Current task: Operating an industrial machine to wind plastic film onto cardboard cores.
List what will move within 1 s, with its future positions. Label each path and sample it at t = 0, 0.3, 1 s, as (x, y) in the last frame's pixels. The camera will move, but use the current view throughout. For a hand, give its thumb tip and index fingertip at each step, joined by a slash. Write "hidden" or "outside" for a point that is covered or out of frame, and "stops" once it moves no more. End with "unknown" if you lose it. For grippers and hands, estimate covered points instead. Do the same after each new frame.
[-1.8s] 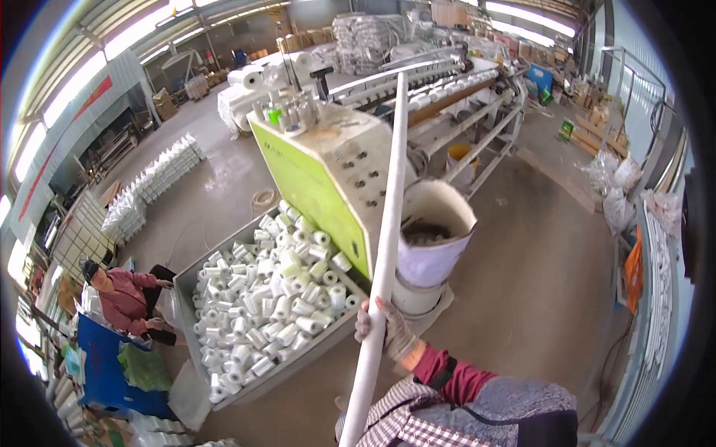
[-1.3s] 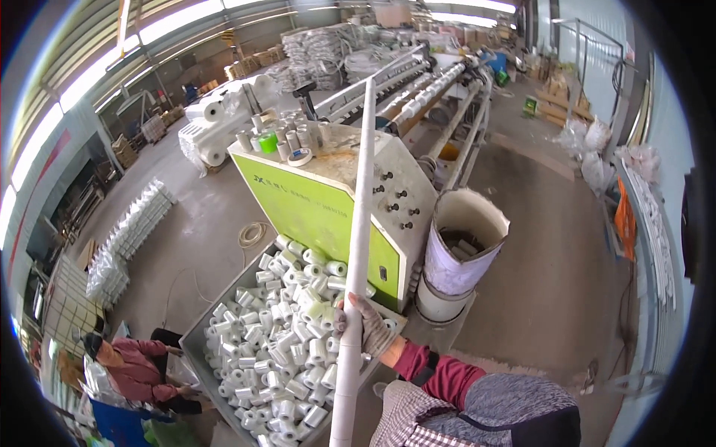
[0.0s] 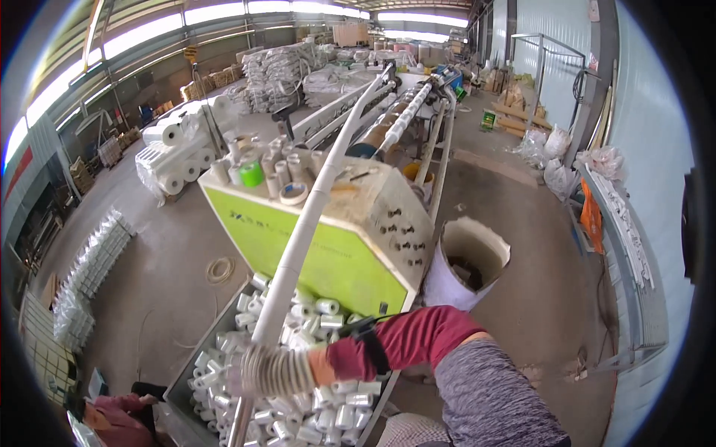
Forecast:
long metal rod: (241, 422) (256, 317) (289, 293)
long white tube of cardboard cores: (319, 196) (341, 125) (371, 91)
right hand: (243, 392)/(239, 383) (282, 222)/(294, 220) (317, 200)/(316, 186)

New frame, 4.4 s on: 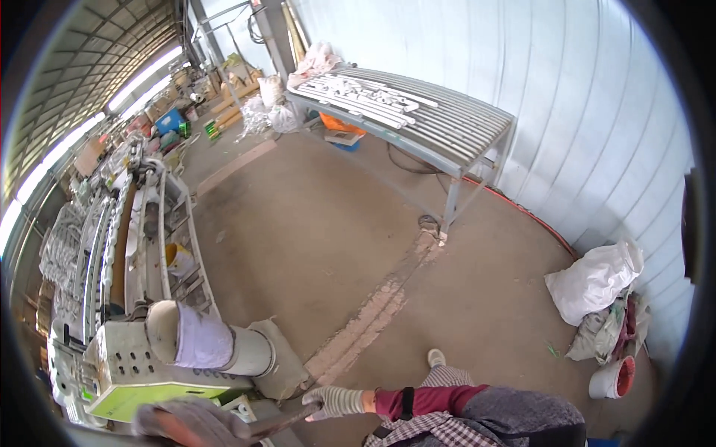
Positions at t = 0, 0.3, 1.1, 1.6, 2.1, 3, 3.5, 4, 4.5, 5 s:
long metal rod: (263, 427) (397, 252) (482, 195) (482, 182) (459, 173) (435, 145) (422, 123) hidden hidden hidden
left hand: outside/(180, 433) (410, 176)/(392, 138) (503, 197)/(500, 201) (503, 189)/(500, 193) (483, 185)/(480, 188) (500, 297)/(496, 309) (433, 329)/(429, 337) (276, 306)/(277, 312) (191, 356)/(203, 376) (207, 354)/(205, 371)
right hand: (310, 418)/(306, 406) (457, 308)/(456, 301) (575, 301)/(580, 301) (579, 259)/(582, 256) (520, 219)/(524, 222) (481, 179)/(481, 171) (406, 181)/(398, 172) (285, 193)/(283, 192) (140, 269)/(140, 275) (86, 297)/(83, 304)

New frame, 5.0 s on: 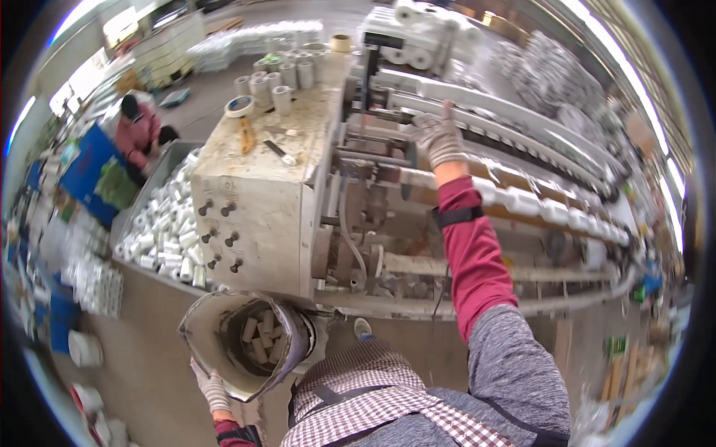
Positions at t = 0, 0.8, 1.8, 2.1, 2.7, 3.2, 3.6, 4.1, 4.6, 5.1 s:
long white tube of cardboard cores: (509, 121) (509, 121) (507, 121) (485, 121) (480, 113) (490, 105) (486, 87) (481, 81) (470, 71) (470, 71)
metal winding shaft: (503, 118) (503, 118) (493, 119) (475, 119) (472, 110) (479, 104) (478, 85) (474, 79) (462, 68) (462, 68)
short cardboard sleeve: (282, 102) (282, 102) (383, 94) (414, 100) (438, 99) (395, 89) (382, 62) (384, 58) hidden hidden
left hand: (212, 372)/(191, 357) (215, 395)/(192, 382) (206, 377)/(188, 375) (198, 384)/(179, 375) (203, 292)/(197, 290) (186, 285)/(185, 276) (175, 285)/(175, 282) (179, 271)/(177, 271) (176, 267)/(174, 271) (172, 248)/(172, 247)
right hand: (424, 126)/(414, 114) (240, 158)/(248, 141) (401, 85)/(397, 87) (416, 96)/(423, 94) (456, 90)/(452, 93) (413, 76)/(406, 79) (398, 57)/(393, 62) (398, 52)/(397, 58) (402, 66)/(386, 68) (416, 241)/(407, 240)

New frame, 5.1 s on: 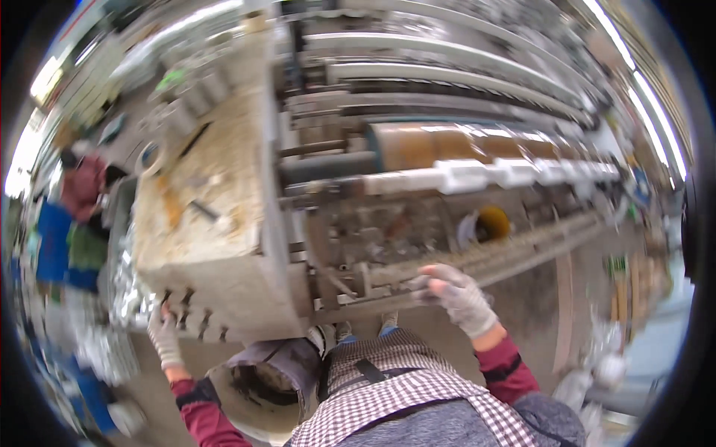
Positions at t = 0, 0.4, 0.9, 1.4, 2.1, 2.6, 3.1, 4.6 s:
yellow glue cup: hidden hidden hidden hidden hidden (650, 181) (650, 181) (639, 169)
left hand: (165, 308)/(165, 303) (330, 240)/(328, 234) (468, 149)/(475, 138) (505, 157)/(511, 155) (549, 147)/(540, 145) (556, 171)/(550, 168) (590, 167)/(597, 162) (634, 165)/(632, 168)
right hand: (438, 281)/(425, 271) (497, 317)/(485, 308) (544, 327)/(536, 322) (533, 328)/(525, 326) (568, 329)/(560, 329) (591, 280)/(587, 277) (595, 263)/(589, 263) (630, 184)/(632, 180)

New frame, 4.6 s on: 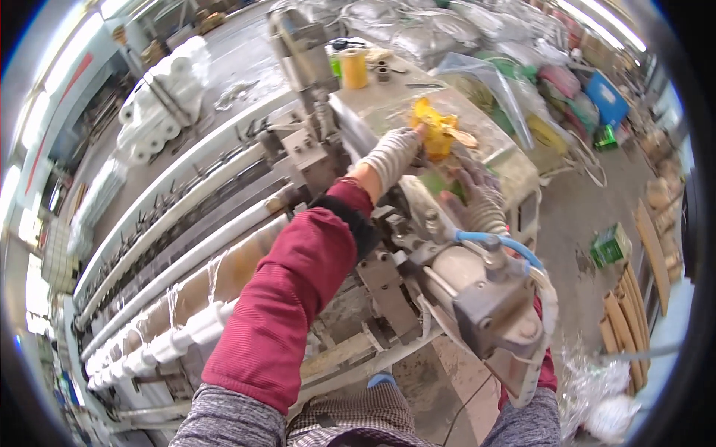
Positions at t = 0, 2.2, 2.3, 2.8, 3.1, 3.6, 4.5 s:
yellow glue cup: (434, 130) (161, 293) (167, 288) (138, 282) (108, 320) (105, 370) (99, 398)
small glue brush: (459, 136) (130, 302) (138, 299) (193, 238) (158, 266) (123, 304) (95, 329)
left hand: (424, 126)/(426, 142) (174, 313)/(183, 316) (178, 309)/(187, 310) (145, 303)/(157, 307) (111, 342)/(123, 348) (108, 385)/(118, 391) (101, 408)/(108, 414)
right hand: (445, 196)/(457, 170) (149, 300)/(149, 295) (157, 295)/(156, 288) (201, 232)/(208, 225) (167, 261)/(170, 257) (126, 300)/(130, 296) (93, 326)/(97, 322)

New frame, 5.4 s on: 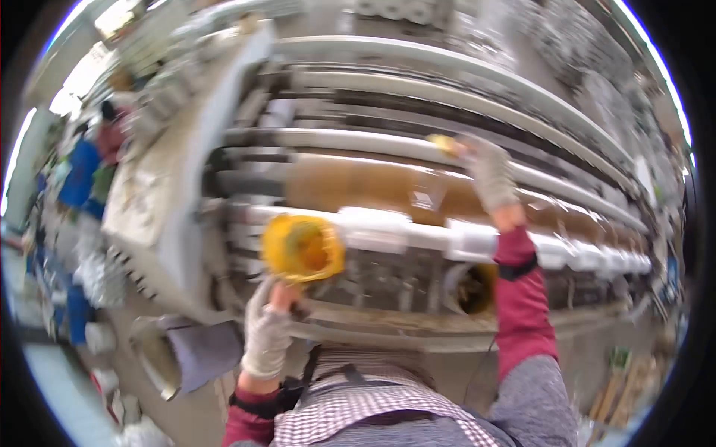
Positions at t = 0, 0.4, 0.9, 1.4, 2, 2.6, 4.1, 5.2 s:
yellow glue cup: (302, 248) (139, 160) (136, 154) stops
small glue brush: (450, 145) (296, 105) hidden hidden hidden hidden hidden hidden
clear plastic film strip: hidden hidden hidden (425, 186) (425, 186) (507, 143) hidden hidden
clear plastic film strip: hidden hidden hidden hidden hidden hidden (626, 228) (623, 201)
left hand: (274, 283)/(287, 297) (130, 173)/(140, 188) (124, 171)/(132, 170) (377, 192)/(400, 181) (386, 97)/(384, 99) (495, 134)/(496, 130) (587, 201)/(595, 202) (607, 182)/(607, 181)
right hand: (455, 147)/(455, 146) (324, 111)/(323, 100) (133, 144)/(139, 139) (339, 268)/(343, 255) (381, 157)/(385, 153) (510, 204)/(507, 199) (584, 172)/(579, 167) (613, 231)/(610, 226)

